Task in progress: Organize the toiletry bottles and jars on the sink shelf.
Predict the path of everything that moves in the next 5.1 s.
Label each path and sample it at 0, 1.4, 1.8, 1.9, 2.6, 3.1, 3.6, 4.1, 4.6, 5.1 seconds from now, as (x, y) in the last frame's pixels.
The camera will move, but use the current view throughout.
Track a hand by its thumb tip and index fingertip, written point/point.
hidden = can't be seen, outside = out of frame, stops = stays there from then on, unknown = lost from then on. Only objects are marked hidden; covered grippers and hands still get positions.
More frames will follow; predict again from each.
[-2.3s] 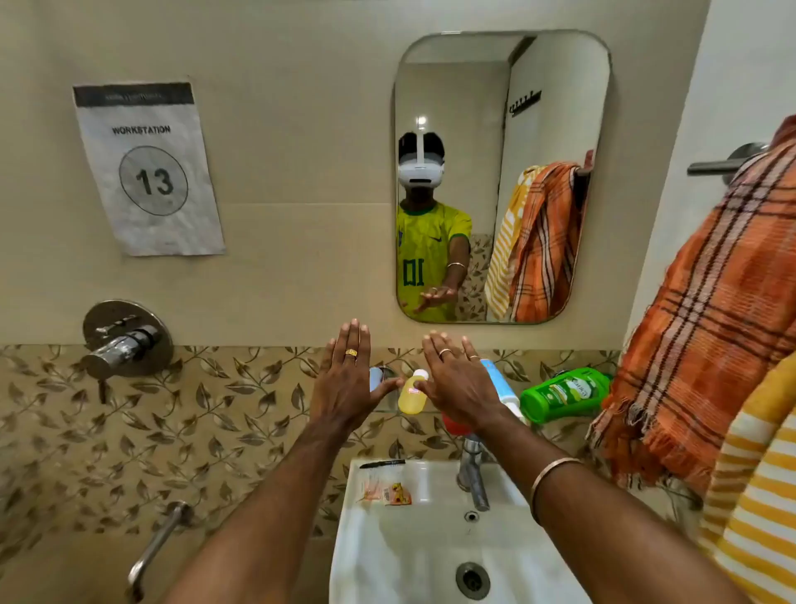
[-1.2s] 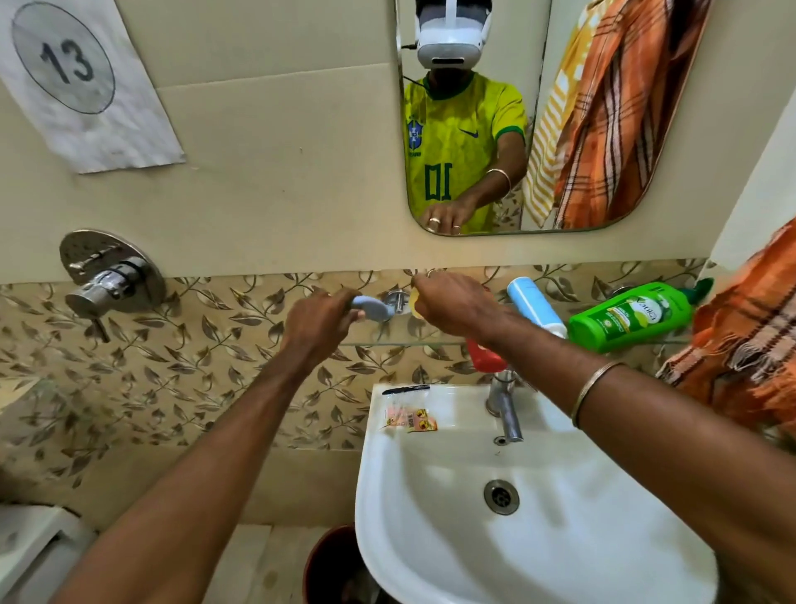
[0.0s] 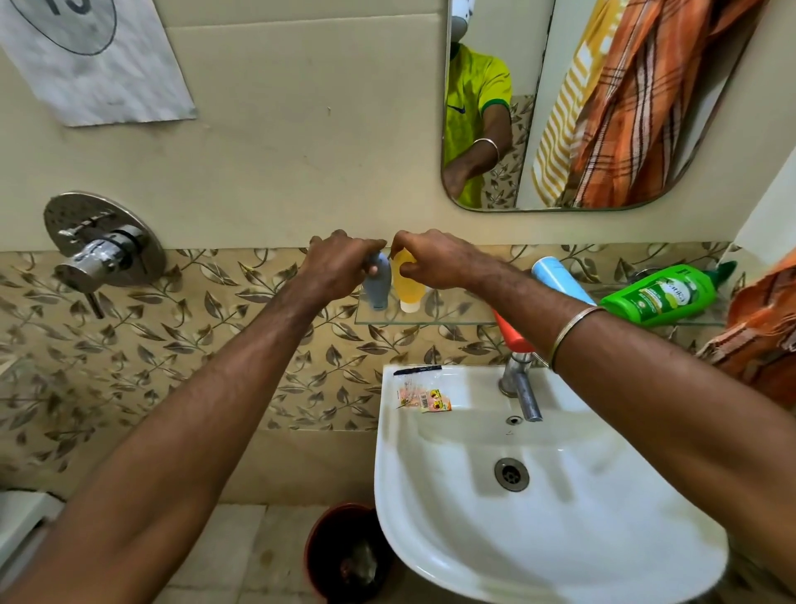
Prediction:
red shampoo bottle: (512, 333) (493, 268) (454, 259) stops
light blue bottle with white pump: (563, 284) (561, 297) (555, 298) (552, 296) (500, 268) (492, 267) stops
green pump bottle: (663, 296) (663, 296) (663, 296) (663, 296) (663, 296) (663, 296) (663, 296) (668, 300) (669, 299) (597, 244)
left hand: (367, 264)/(380, 236) (492, 267)/(496, 231) (461, 232)/(458, 204) (457, 231)/(454, 202) (458, 230)/(459, 198) (455, 235)/(458, 199) (464, 240)/(458, 170) (657, 299)/(623, 266) (655, 320)/(624, 304) (585, 303)/(558, 278)
right hand: (400, 264)/(394, 247) (610, 306)/(550, 299) (587, 320)/(540, 299) (577, 323)/(534, 296) (507, 240)/(504, 225) (499, 240)/(492, 224) (499, 247)/(512, 215) (693, 297)/(706, 285) (665, 298)/(669, 299) (576, 259)/(611, 219)

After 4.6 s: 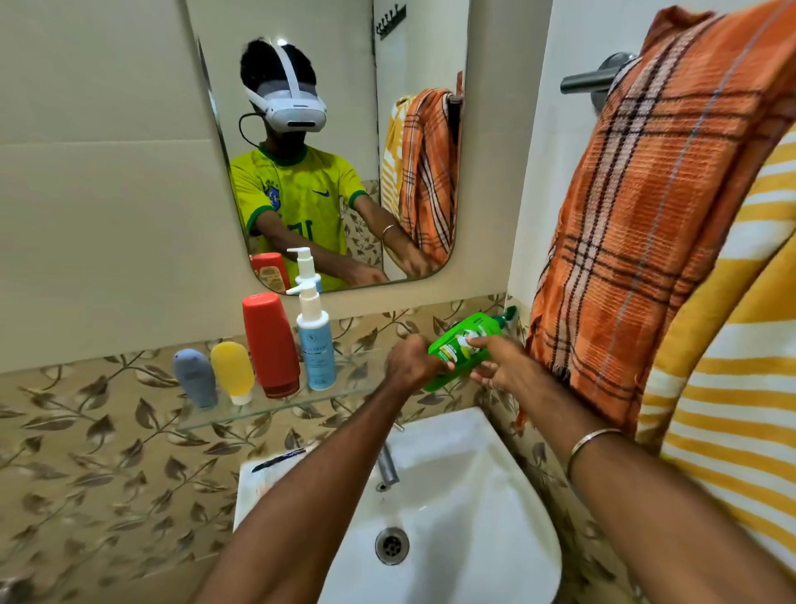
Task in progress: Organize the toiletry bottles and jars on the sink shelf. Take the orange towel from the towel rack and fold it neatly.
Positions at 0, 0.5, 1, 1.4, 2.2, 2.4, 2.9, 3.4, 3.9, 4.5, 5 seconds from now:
green pump bottle: (463, 347) (393, 313) (368, 318) stops
orange plaid towel: (641, 224) (641, 224) (641, 224) (641, 224) (641, 224) (641, 224) (671, 235) (676, 286) hidden hidden hidden
left hand: (455, 367)/(435, 357) (397, 364)/(375, 345) (377, 392)/(366, 382) (372, 401)/(361, 391) (435, 351)/(410, 312) (519, 320)/(475, 259) (788, 195)/(603, 166) (521, 160)/(562, 127) unknown
right hand: (462, 347)/(470, 346) (380, 328)/(402, 291) (361, 331)/(373, 286) (360, 332)/(371, 287) (401, 294)/(460, 226) (473, 247)/(531, 166) outside outside (713, 242)/outside unknown

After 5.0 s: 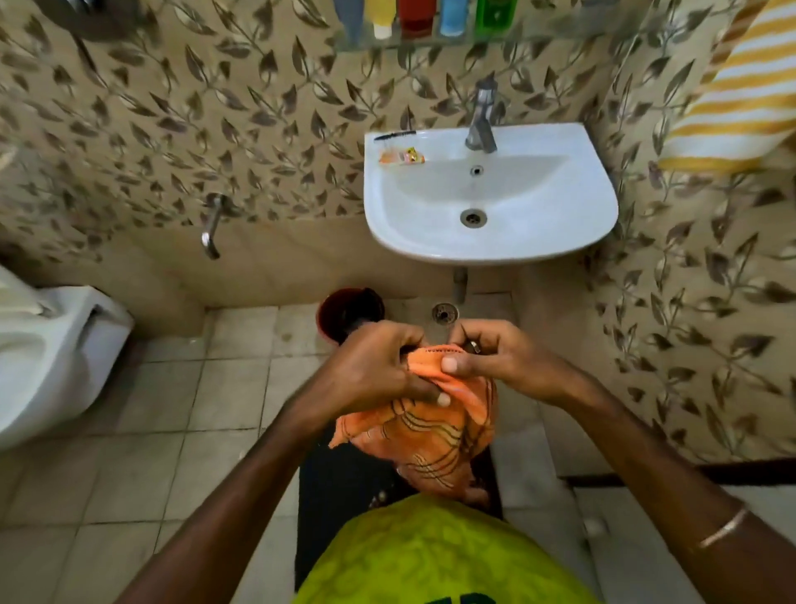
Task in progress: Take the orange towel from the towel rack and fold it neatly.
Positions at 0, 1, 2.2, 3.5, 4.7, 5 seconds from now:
orange plaid towel: (425, 417) (368, 447) (354, 436) (363, 438) (365, 440) (380, 448)
left hand: (446, 400)/(426, 374) (353, 418)/(353, 412) (293, 361)/(297, 358) (325, 379)/(331, 375) (323, 379)/(333, 382) (357, 404)/(370, 357)
right hand: (443, 364)/(452, 365) (392, 424)/(391, 426) (391, 427)/(392, 442) (398, 427)/(407, 444) (405, 425)/(409, 441) (389, 413)/(392, 431)

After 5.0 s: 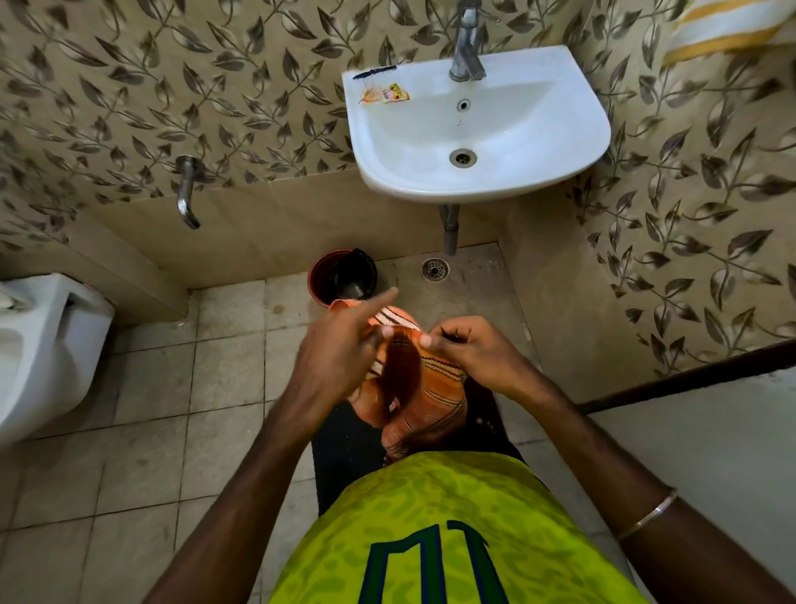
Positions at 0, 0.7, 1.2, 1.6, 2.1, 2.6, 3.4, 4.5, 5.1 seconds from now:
orange plaid towel: (408, 380) (403, 383) (407, 403) (403, 397) (387, 384) (402, 409) (391, 391) (387, 389) (396, 394)
left hand: (388, 329)/(395, 283) (375, 321)/(381, 325) (400, 345)/(413, 313) (393, 340)/(402, 347) (357, 323)/(362, 327) (405, 354)/(404, 367) (353, 330)/(357, 304) (360, 327)/(358, 283) (395, 350)/(395, 360)
right hand: (421, 336)/(425, 353) (436, 359)/(440, 371) (412, 343)/(418, 358) (416, 357)/(422, 371) (433, 343)/(434, 359) (413, 355)/(413, 360) (418, 355)/(416, 363) (424, 352)/(428, 367) (419, 359)/(408, 350)

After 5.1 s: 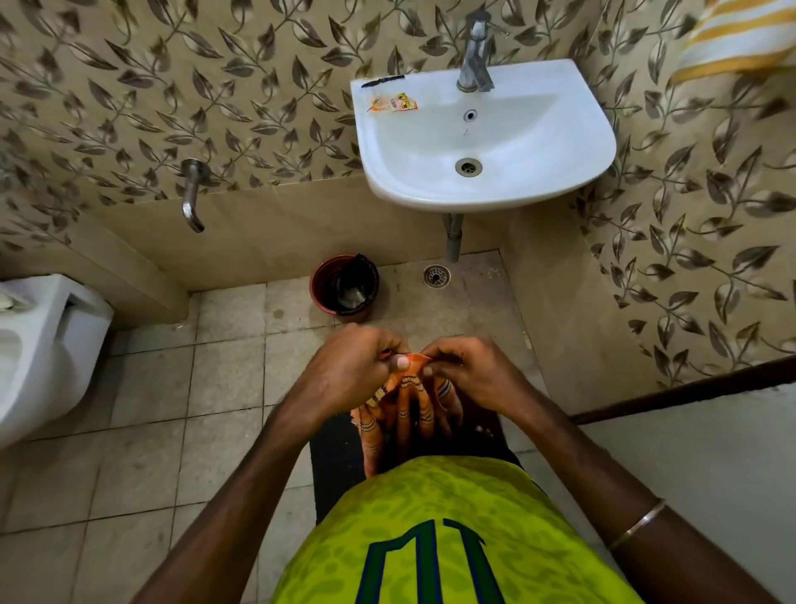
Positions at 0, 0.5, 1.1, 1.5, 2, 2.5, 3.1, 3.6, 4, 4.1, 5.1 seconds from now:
orange plaid towel: (405, 405) (393, 386) (410, 410) (410, 399) (418, 417) (415, 402) (416, 414) (415, 406) (424, 414) (424, 412) (426, 418)
left hand: (406, 360)/(406, 371) (367, 333)/(368, 344) (408, 357)/(416, 367) (397, 345)/(402, 348) (410, 365)/(436, 325) (403, 351)/(409, 357) (431, 366)/(440, 363) (396, 350)/(401, 358) (432, 365)/(444, 359) (428, 359)/(434, 365) (427, 367)/(433, 374)
right hand: (429, 369)/(418, 359) (443, 359)/(434, 358) (416, 362)/(416, 357) (436, 372)/(447, 384) (431, 366)/(435, 373) (440, 373)/(445, 382) (430, 369)/(429, 372) (453, 375)/(451, 381) (434, 358)/(433, 363) (436, 362)/(434, 364) (444, 376)/(443, 379)

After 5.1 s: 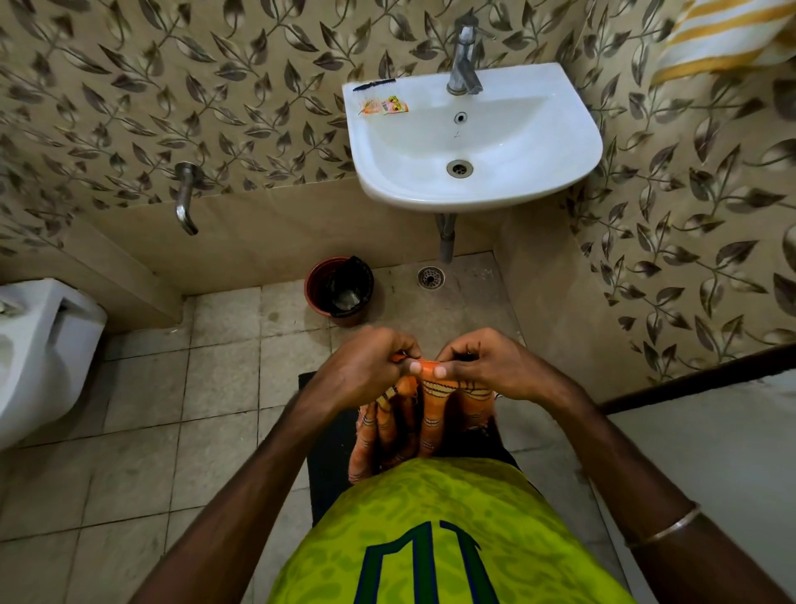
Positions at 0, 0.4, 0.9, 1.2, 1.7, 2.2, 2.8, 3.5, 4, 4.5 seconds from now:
orange plaid towel: (417, 411) (416, 402) (419, 414) (416, 402) (422, 400) (418, 387) (435, 368) (422, 379) (428, 386) (432, 392)
left hand: (417, 361)/(423, 367) (381, 351)/(390, 354) (423, 368)/(427, 376) (397, 353)/(404, 362) (396, 346)/(407, 317) (405, 333)/(428, 323) (417, 318)/(420, 298) (401, 317)/(421, 314) (408, 324)/(432, 316) (437, 352)/(435, 315)
right hand: (434, 369)/(433, 373) (448, 369)/(448, 372) (433, 370)/(433, 373) (454, 372)/(453, 376) (457, 360)/(452, 338) (451, 350)/(447, 320) (460, 316)/(463, 298) (437, 333)/(435, 324) (429, 327)/(429, 328) (424, 332)/(429, 337)

